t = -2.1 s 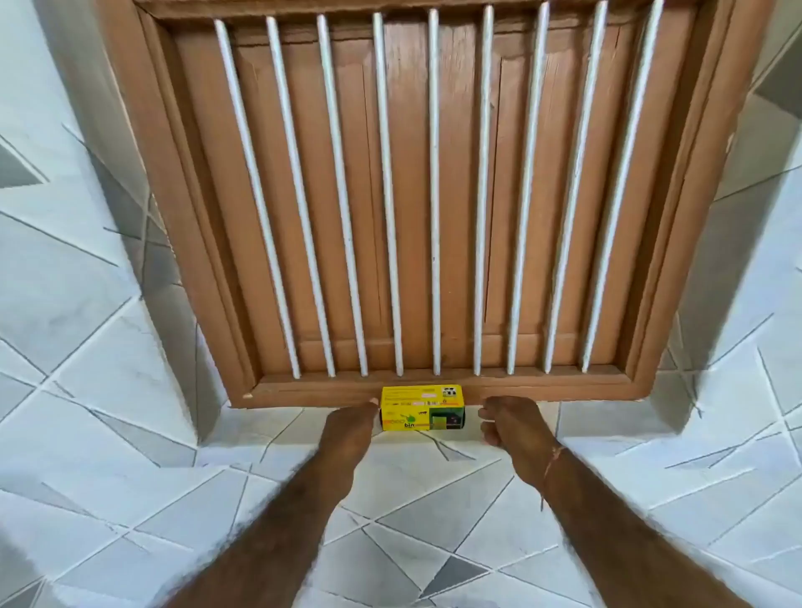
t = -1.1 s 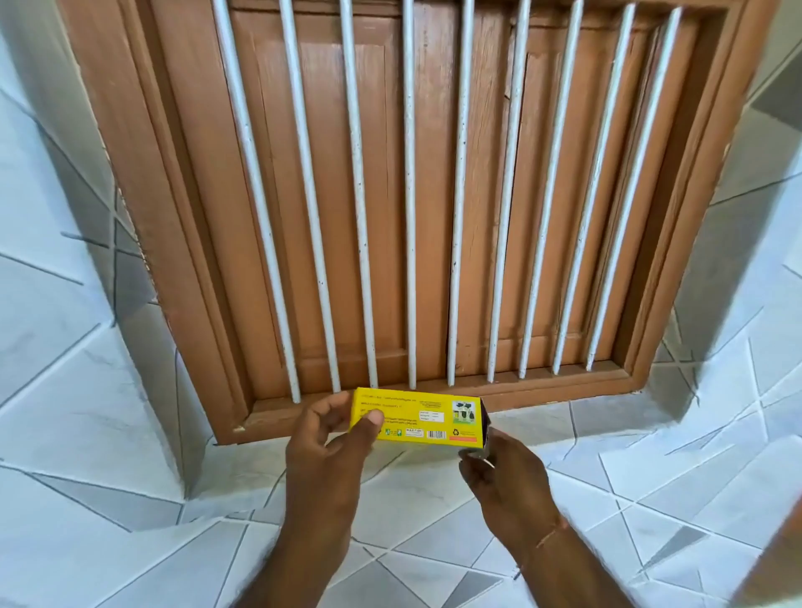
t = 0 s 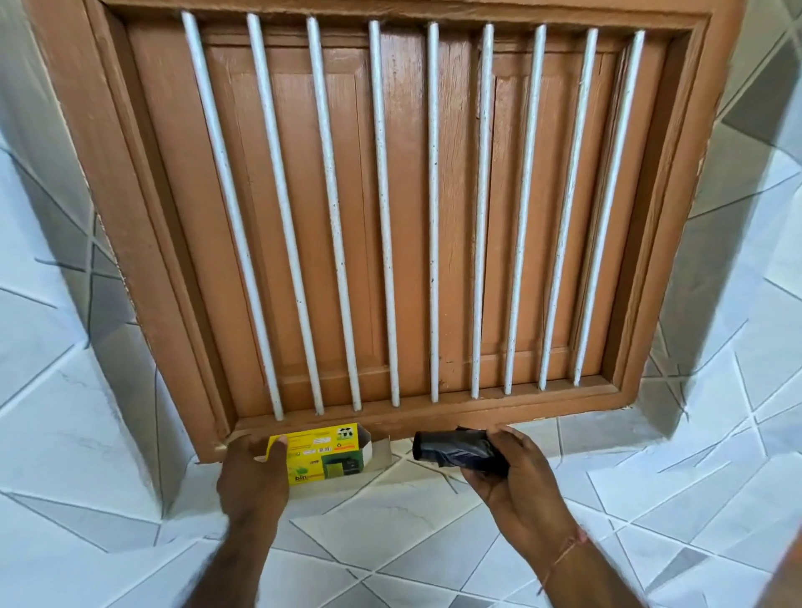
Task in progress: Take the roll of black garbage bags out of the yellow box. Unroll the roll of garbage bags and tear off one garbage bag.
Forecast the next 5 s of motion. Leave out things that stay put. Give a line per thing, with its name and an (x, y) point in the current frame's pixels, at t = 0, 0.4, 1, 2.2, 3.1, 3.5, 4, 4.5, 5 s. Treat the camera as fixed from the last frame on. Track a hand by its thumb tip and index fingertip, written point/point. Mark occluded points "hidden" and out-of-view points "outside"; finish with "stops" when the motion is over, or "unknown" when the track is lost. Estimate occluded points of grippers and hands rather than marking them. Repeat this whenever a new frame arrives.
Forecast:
yellow cardboard box: (320, 454) (259, 487) stops
roll of black garbage bags: (459, 449) (430, 468) (429, 464) (453, 484) (508, 495) (477, 492) (499, 479) (484, 488) (502, 481)
single black garbage bag: hidden hidden hidden (325, 526) (328, 515) (327, 550) (380, 501) (373, 541) (433, 520)
left hand: (280, 436)/(276, 441) (413, 451)/(425, 457) (394, 440)/(405, 445) (422, 432)/(405, 469) (291, 476)/(284, 481) (446, 456)/(440, 476) (403, 447)/(394, 459) (425, 456)/(426, 460) (435, 427)/(439, 447)
right hand: (484, 432)/(481, 425) (433, 442)/(443, 417) (416, 459)/(397, 453) (419, 476)/(401, 443) (483, 467)/(455, 452) (447, 459)/(417, 447) (480, 452)/(456, 442) (449, 447)/(431, 437) (486, 434)/(453, 432)

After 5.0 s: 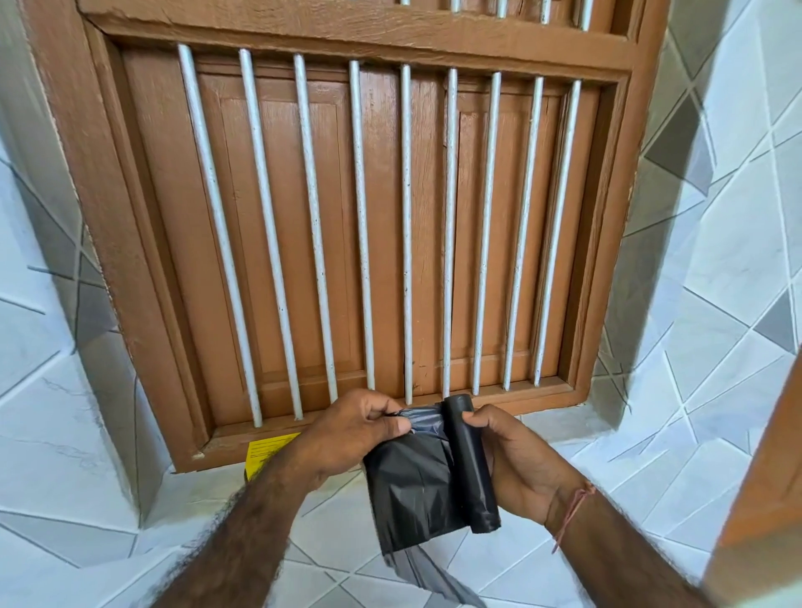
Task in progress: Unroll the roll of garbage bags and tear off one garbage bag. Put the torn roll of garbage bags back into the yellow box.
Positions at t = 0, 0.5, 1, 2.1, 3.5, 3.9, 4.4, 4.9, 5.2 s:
yellow cardboard box: (269, 454) (269, 454) (269, 454) (269, 454) (269, 454) (269, 454) (269, 454) (282, 424) (283, 422)
roll of black garbage bags: (471, 464) (473, 466) (468, 469) (464, 469) (469, 441) (416, 442) (377, 478) (405, 439) (389, 420)
single black garbage bag: (411, 501) (400, 496) (397, 498) (397, 514) (317, 551) (401, 566) (340, 558) (300, 545) (291, 547)
left hand: (411, 419)/(416, 436) (392, 420)/(396, 438) (382, 436)/(387, 449) (402, 427)/(409, 449) (357, 458)/(360, 460) (420, 498)/(404, 456) (341, 459)/(358, 490) (319, 460)/(343, 429) (306, 497)/(318, 465)
right hand: (456, 422)/(428, 425) (450, 432)/(430, 429) (435, 428)/(428, 425) (420, 422)/(424, 424) (459, 380)/(454, 391) (426, 409)/(418, 399) (378, 485)/(380, 474) (411, 437)/(411, 431) (395, 420)/(394, 412)

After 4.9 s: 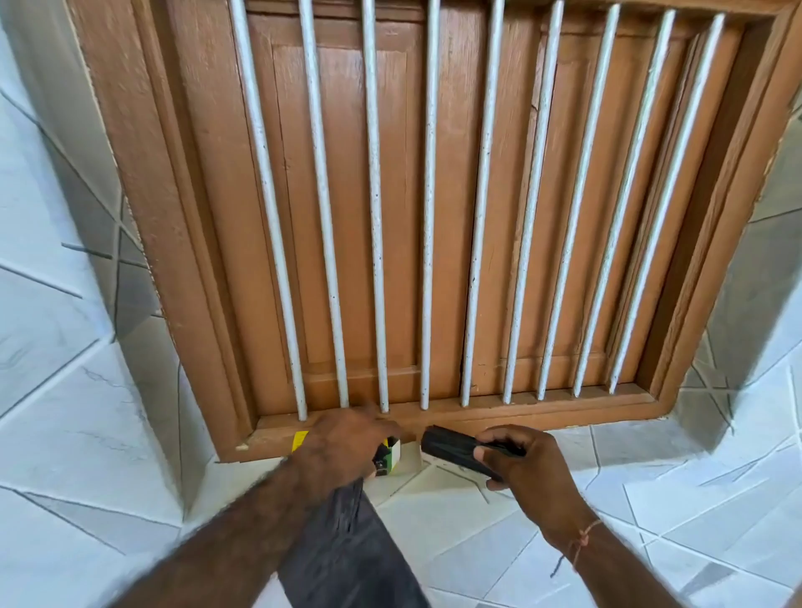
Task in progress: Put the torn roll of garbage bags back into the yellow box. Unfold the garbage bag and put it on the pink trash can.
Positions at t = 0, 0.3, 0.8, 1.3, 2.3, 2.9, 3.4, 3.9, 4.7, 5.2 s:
yellow cardboard box: (348, 451) (324, 455) (359, 446) (400, 420) (438, 421) (438, 430) (441, 430) (447, 434) (456, 453) (456, 453)
roll of black garbage bags: (469, 453) (449, 428) (422, 440) (426, 413) (427, 428) hidden hidden hidden hidden hidden
single black garbage bag: (348, 558) (340, 561) (373, 556) (432, 547) (414, 566) (360, 557) (382, 560) (405, 574) (380, 478) outside
left hand: (369, 465)/(395, 431) (355, 505)/(368, 471) (391, 470)/(384, 395) (432, 448)/(422, 374) (450, 448)/(440, 389) (400, 449)/(373, 404) (406, 449)/(404, 423) (422, 449)/(417, 427) (315, 367)/(330, 365) (229, 433)/(223, 392)
right hand: (475, 451)/(475, 443) (456, 428)/(455, 419) (430, 440)/(425, 434) (441, 405)/(437, 384) (430, 424)/(447, 413) (491, 413)/(490, 415) (507, 419)/(496, 419) (490, 427)/(487, 432) outside/(366, 507) outside

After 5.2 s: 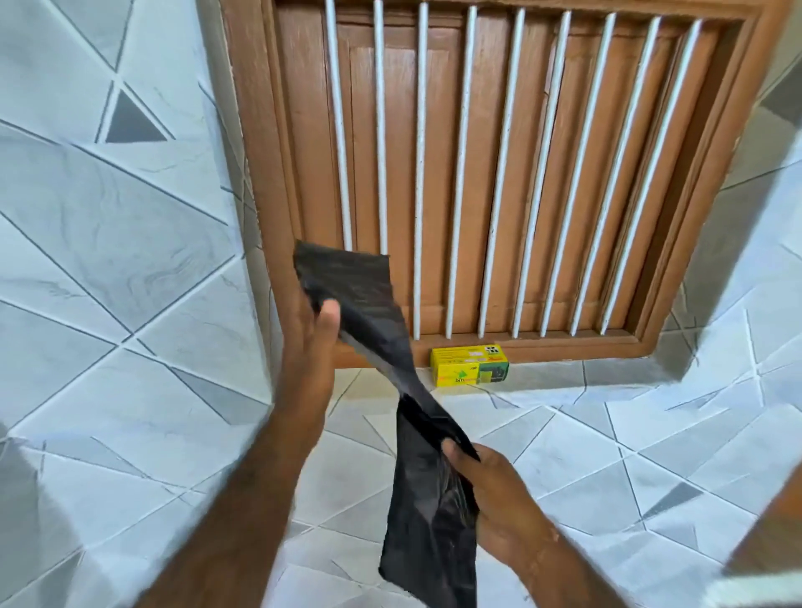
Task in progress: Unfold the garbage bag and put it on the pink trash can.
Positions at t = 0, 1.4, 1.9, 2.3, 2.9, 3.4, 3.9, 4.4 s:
single black garbage bag: (416, 420) outside hidden outside hidden outside hidden hidden
right hand: (435, 450)/(423, 459) outside outside outside unknown

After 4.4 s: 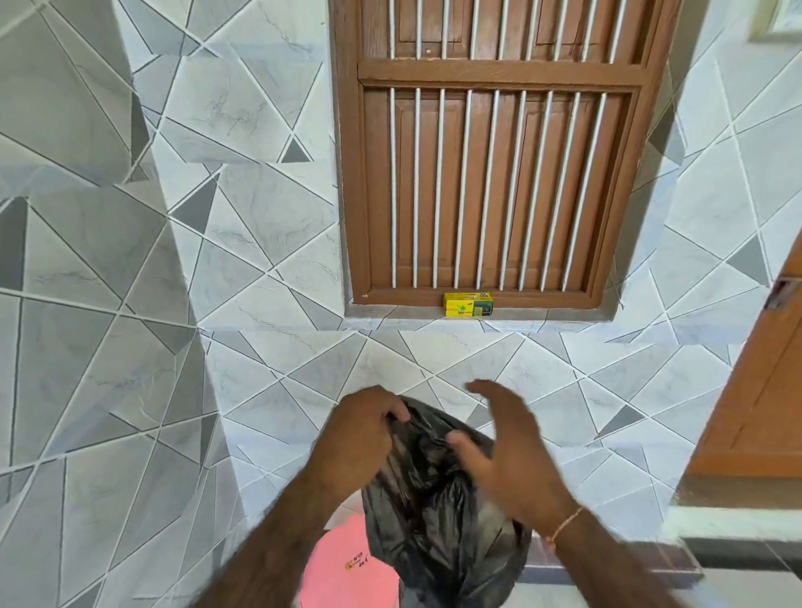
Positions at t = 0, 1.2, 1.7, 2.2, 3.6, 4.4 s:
single black garbage bag: (439, 508) (455, 269) (452, 541) (470, 489) (404, 525) (311, 414)
left hand: (375, 414)/(407, 416) (327, 326)/(333, 332) (361, 473)/(350, 447) (351, 524)/(350, 511) (277, 514)/(268, 510) (213, 475)/(221, 470)
right hand: (457, 436)/(463, 388) (563, 383)/(550, 376) (564, 489)/(561, 488) (593, 547)/(587, 544) (498, 456)/(495, 454) (412, 455)/(408, 455)

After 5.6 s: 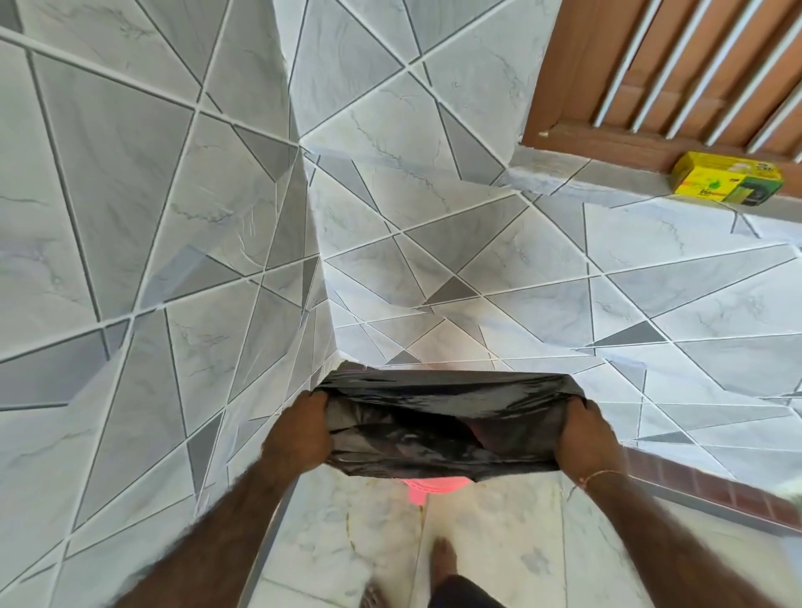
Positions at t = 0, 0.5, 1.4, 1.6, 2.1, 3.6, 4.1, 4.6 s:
single black garbage bag: (449, 422) (416, 393) (428, 280) (418, 355) (419, 417) (445, 397) (439, 417) (431, 445)
left hand: (333, 432)/(328, 403) (302, 389)/(306, 357) (314, 323)/(291, 284) (319, 405)/(312, 373) (314, 424)/(322, 404) (421, 386)/(412, 367) (417, 412)/(415, 389) (392, 454)/(385, 431)
right hand: (572, 434)/(568, 415) (520, 383)/(521, 360) (546, 287)/(542, 246) (524, 370)/(514, 347) (520, 394)/(507, 379) (486, 410)/(482, 397) (466, 425)/(467, 419) (475, 467)/(487, 458)

